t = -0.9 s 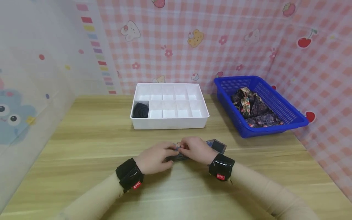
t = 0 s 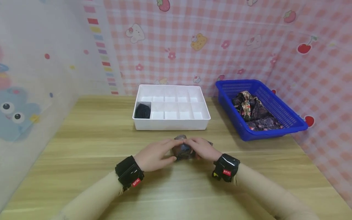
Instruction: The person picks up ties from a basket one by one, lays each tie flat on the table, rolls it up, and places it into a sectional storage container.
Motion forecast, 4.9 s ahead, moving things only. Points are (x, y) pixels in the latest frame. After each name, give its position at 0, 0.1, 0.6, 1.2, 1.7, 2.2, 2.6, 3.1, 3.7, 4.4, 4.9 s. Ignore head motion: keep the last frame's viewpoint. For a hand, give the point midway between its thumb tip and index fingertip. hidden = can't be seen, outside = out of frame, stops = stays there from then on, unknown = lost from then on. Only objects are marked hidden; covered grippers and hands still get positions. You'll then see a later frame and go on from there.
blue and brown patterned tie: (182, 149) (186, 149) (190, 149) (179, 150) (183, 149) (182, 147) (183, 148) (181, 152) (192, 159) (185, 151) (161, 110)
left hand: (179, 148) (183, 148) (187, 152) (175, 146) (181, 141) (182, 138) (183, 140) (181, 147) (187, 158) (182, 152) (166, 107)
right hand: (183, 142) (186, 144) (193, 146) (185, 144) (187, 142) (190, 146) (188, 141) (183, 143) (191, 161) (187, 150) (190, 142)

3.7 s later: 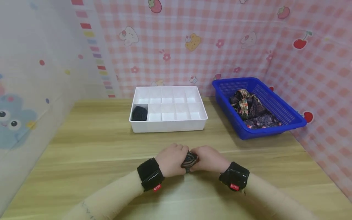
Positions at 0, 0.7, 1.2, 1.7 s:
blue and brown patterned tie: (190, 160) (182, 152) (157, 111) (155, 112)
left hand: (185, 159) (180, 153) (162, 109) (156, 105)
right hand: (189, 163) (185, 151) (187, 142) (188, 142)

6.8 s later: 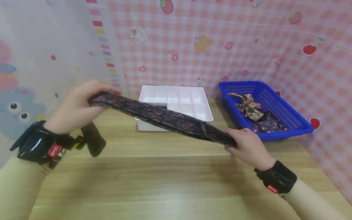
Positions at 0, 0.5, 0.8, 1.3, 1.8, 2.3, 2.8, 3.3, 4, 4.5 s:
dark paisley tie: (165, 119) (182, 165) (173, 164) (176, 153) (181, 155) (183, 156) (185, 156) (183, 157) (167, 159) (160, 159)
left hand: (118, 101) (132, 149) (118, 146) (101, 141) (106, 156) (102, 152) (102, 157) (99, 159) (98, 156) (106, 146)
right hand: (219, 140) (243, 156) (225, 166) (245, 155) (260, 154) (263, 152) (269, 158) (223, 156) (167, 161) (131, 149)

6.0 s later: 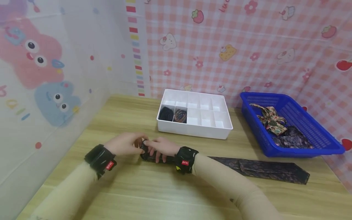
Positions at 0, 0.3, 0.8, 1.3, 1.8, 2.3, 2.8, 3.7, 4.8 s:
dark paisley tie: (171, 159) (169, 158) (163, 158) (155, 156) (160, 156) (162, 156) (162, 152) (174, 154) (172, 154)
left hand: (147, 145) (154, 151) (151, 156) (150, 148) (159, 152) (157, 156) (160, 147) (169, 153) (172, 142)
right hand: (148, 147) (158, 150) (162, 153) (155, 152) (163, 153) (166, 153) (164, 150) (179, 151) (175, 148)

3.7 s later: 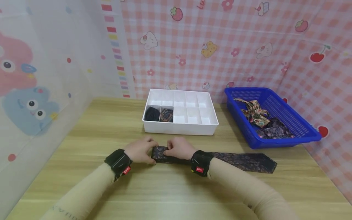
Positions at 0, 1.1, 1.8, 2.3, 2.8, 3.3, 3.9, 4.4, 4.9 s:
dark paisley tie: (161, 155) (159, 154) (160, 152) (147, 149) (163, 152) (163, 151) (156, 146) (172, 153) (168, 150)
left hand: (156, 153) (158, 142) (155, 148) (146, 139) (165, 140) (159, 146) (155, 135) (175, 137) (165, 146)
right hand: (167, 151) (162, 148) (167, 150) (151, 147) (165, 148) (169, 150) (163, 144) (177, 147) (176, 149)

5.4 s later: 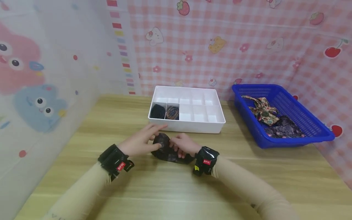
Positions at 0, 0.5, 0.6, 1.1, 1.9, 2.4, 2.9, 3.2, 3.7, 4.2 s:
dark paisley tie: (162, 146) (180, 153) (181, 154) (180, 151) (184, 153) (184, 155) (179, 140) (186, 110) (188, 114) (188, 114)
left hand: (165, 134) (185, 136) (186, 137) (180, 133) (184, 145) (184, 155) (186, 134) (189, 104) (189, 110) (191, 121)
right hand: (171, 143) (186, 144) (188, 145) (185, 143) (187, 149) (188, 157) (194, 143) stops

